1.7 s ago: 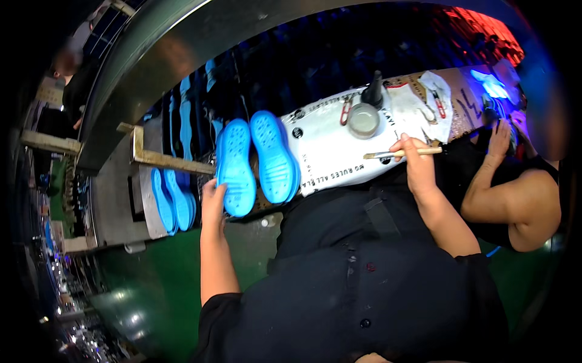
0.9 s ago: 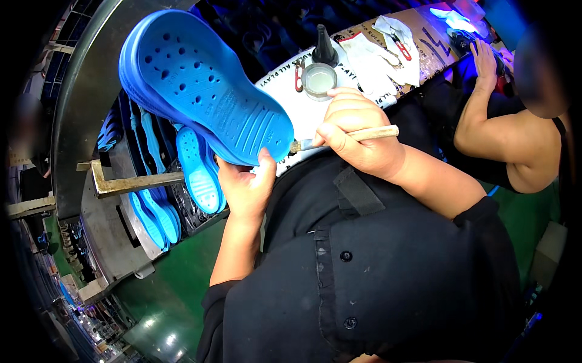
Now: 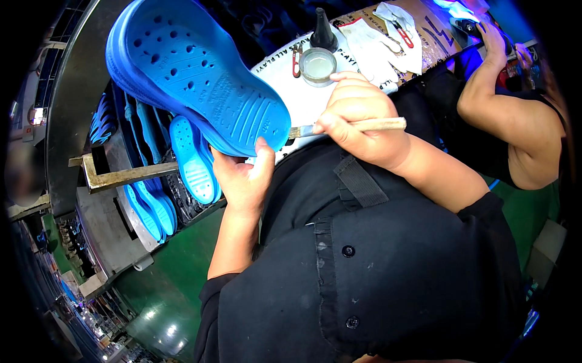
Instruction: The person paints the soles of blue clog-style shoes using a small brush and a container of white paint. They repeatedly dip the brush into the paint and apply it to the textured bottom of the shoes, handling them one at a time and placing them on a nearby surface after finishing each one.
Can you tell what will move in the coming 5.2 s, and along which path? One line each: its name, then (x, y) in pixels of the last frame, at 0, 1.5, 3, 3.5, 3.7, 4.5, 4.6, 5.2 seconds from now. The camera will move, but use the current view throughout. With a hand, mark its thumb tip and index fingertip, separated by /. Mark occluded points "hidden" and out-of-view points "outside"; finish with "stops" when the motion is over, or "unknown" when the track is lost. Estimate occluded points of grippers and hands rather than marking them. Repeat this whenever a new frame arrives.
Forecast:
small wooden-handled brush: (346, 127) (378, 110) (373, 99) (367, 98) (345, 116) (341, 123) (349, 122) (335, 132)
blue clog sole: (200, 82) (147, 80) hidden hidden hidden hidden hidden hidden
blue clog sole: hidden hidden (223, 134) (193, 116) (200, 95) (203, 84) (200, 87) (186, 98)
left hand: (262, 139)/(231, 119) (222, 126)/(190, 102) (220, 165)/(225, 168) (250, 143)/(232, 127) (258, 137)/(242, 121) (266, 138)/(248, 121) (267, 139)/(239, 118) (268, 137)/(237, 119)
right hand: (320, 125)/(332, 128) (363, 96)/(361, 110) (364, 84)/(355, 99) (358, 76)/(349, 100) (324, 108)/(329, 120) (320, 116)/(328, 124) (325, 115)/(332, 121) (317, 127)/(325, 130)

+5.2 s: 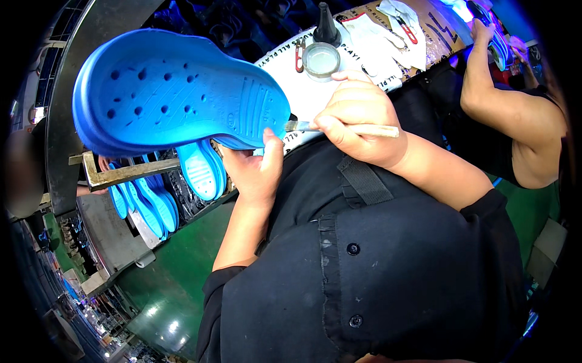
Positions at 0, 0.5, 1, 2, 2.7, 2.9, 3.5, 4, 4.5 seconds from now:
small wooden-handled brush: (340, 128) (338, 126) (375, 114) (410, 91) (379, 94) (373, 88) (347, 124) (351, 122) (354, 129)
blue clog sole: (186, 93) (181, 105) (146, 104) hidden hidden hidden hidden hidden hidden
blue clog sole: (200, 167) (200, 167) (200, 167) (200, 167) (182, 143) (185, 129) (203, 74) (208, 71) (201, 79)
left hand: (271, 133)/(239, 114) (270, 134)/(241, 114) (244, 124)/(208, 105) (275, 43)/(273, 38) (180, 172)/(187, 169) (226, 154)/(212, 139) (266, 130)/(243, 113) (266, 133)/(241, 111) (263, 129)/(233, 111)
right hand: (321, 123)/(329, 126) (319, 126)/(328, 125) (359, 104)/(359, 109) (401, 76)/(396, 90) (369, 78)/(363, 93) (363, 71)/(355, 89) (324, 118)/(333, 126) (327, 116)/(336, 121) (330, 127)/(339, 127)

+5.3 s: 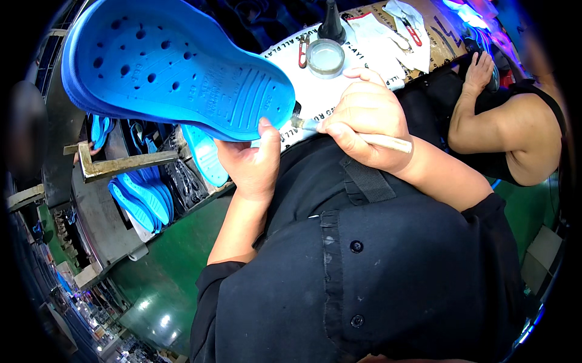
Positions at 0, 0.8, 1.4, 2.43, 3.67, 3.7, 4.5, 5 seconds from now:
small wooden-handled brush: (349, 133) (360, 117) (382, 95) (393, 84) (346, 54) (347, 53) (369, 88) (348, 108)
blue clog sole: (182, 73) (191, 72) (184, 43) hidden hidden hidden hidden hidden
blue clog sole: (242, 130) (242, 130) (242, 130) (242, 130) (237, 125) (236, 126) (210, 70) (196, 58)
left hand: (266, 122)/(233, 104) (264, 117)/(228, 99) (238, 117)/(206, 92) (485, 199)/(464, 165) (237, 166)/(233, 163) (236, 166)/(234, 162) (262, 114)/(245, 98) (271, 120)/(256, 106)
right hand: (329, 129)/(338, 130) (340, 110)/(345, 114) (364, 87)/(363, 95) (384, 72)/(376, 85) (333, 48)/(338, 53) (334, 47)/(339, 54) (358, 71)/(347, 89) (329, 99)/(332, 111)

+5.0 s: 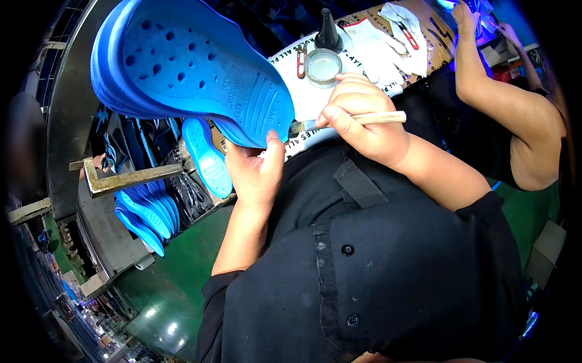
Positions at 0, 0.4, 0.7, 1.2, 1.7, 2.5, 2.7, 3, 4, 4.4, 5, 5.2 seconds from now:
small wooden-handled brush: (346, 121) (346, 121) (355, 120) (346, 127) (346, 128) (390, 109) (392, 106) (391, 102) (335, 103) (420, 71) (425, 82) (422, 85)
blue clog sole: (195, 74) (199, 76) (196, 81) (185, 95) (186, 112) (212, 92) (228, 99) (248, 107) (269, 96) (266, 87) hidden hidden
left hand: (272, 134)/(257, 121) (273, 137)/(259, 124) (272, 139)/(255, 125) (277, 138)/(255, 122) (275, 137)/(257, 122) (261, 127)/(246, 112) (261, 127)/(252, 114) (261, 127)/(259, 115) (292, 109)/(295, 96) (278, 114)/(273, 97) unknown
right hand: (327, 114)/(331, 124) (322, 113)/(326, 122) (332, 112)/(336, 123) (322, 122)/(332, 127) (320, 126)/(332, 127) (375, 90)/(365, 103) (382, 86)/(369, 103) (382, 83)/(370, 98) (352, 70)/(315, 96) (422, 53)/(403, 57) (429, 67)/(418, 75) (426, 71)/(414, 79)

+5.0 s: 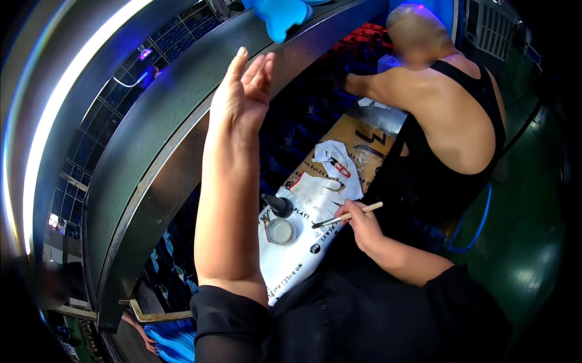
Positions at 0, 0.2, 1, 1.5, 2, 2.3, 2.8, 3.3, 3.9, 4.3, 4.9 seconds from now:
small wooden-handled brush: (347, 216) (349, 216) (298, 217) (295, 215) (299, 217) (285, 268) (283, 277) (284, 276) (285, 281) (284, 282) (281, 285)
blue clog sole: hidden hidden (220, 298) (229, 293) (216, 272) (209, 253) (206, 260) (208, 262) (207, 263) (203, 262) (201, 261)
left hand: (245, 53)/(256, 58) (276, 138)/(276, 128) (232, 320)/(231, 318) (232, 309)/(241, 308) (240, 291)/(233, 285) (245, 288)/(231, 280) (247, 293)/(234, 285) stops
right hand: (347, 202)/(340, 214) (349, 203)/(342, 214) (286, 216)/(291, 221) (281, 216)/(288, 220) (290, 207)/(292, 218) (269, 268)/(277, 271) (268, 278)/(275, 280) (268, 276)/(276, 279) (270, 282)/(275, 281) (269, 284)/(275, 282) (267, 287)/(274, 285)

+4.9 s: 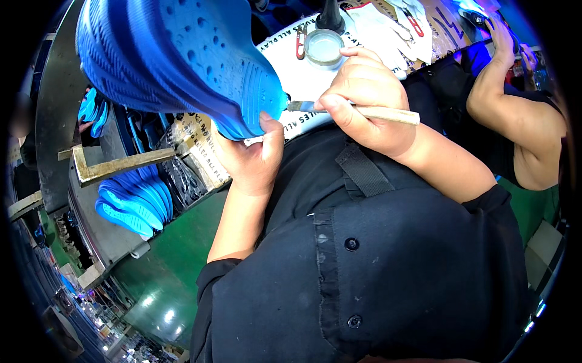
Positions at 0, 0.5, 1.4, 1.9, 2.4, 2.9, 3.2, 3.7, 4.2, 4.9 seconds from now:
small wooden-handled brush: (351, 110) (348, 104) (372, 88) (429, 79) (429, 76) (372, 74) (367, 80) (373, 80) (262, 78) (175, 165)
blue clog sole: (193, 59) (194, 60) (169, 66) outside hidden hidden hidden hidden hidden hidden
stacked bunch of blue clog soles: (134, 202) (134, 202) (134, 202) (134, 202) (134, 202) (134, 202) (134, 202) (134, 202) (134, 202) (149, 190)
left hand: (269, 115)/(239, 103) (268, 117)/(241, 105) (253, 119)/(216, 107) (434, 42)/outside outside (167, 196)/(177, 193) (161, 188)/(174, 186) (158, 216)/(173, 211) (132, 243)/(140, 237) (132, 209)/(144, 194)
right hand: (323, 108)/(333, 109) (324, 100)/(332, 101) (349, 78)/(353, 86) (407, 63)/(401, 73) (424, 61)/(416, 69) (361, 63)/(354, 75) (355, 67)/(346, 80) (370, 65)/(362, 74) (245, 57)/(241, 73) (160, 186)/(175, 153)

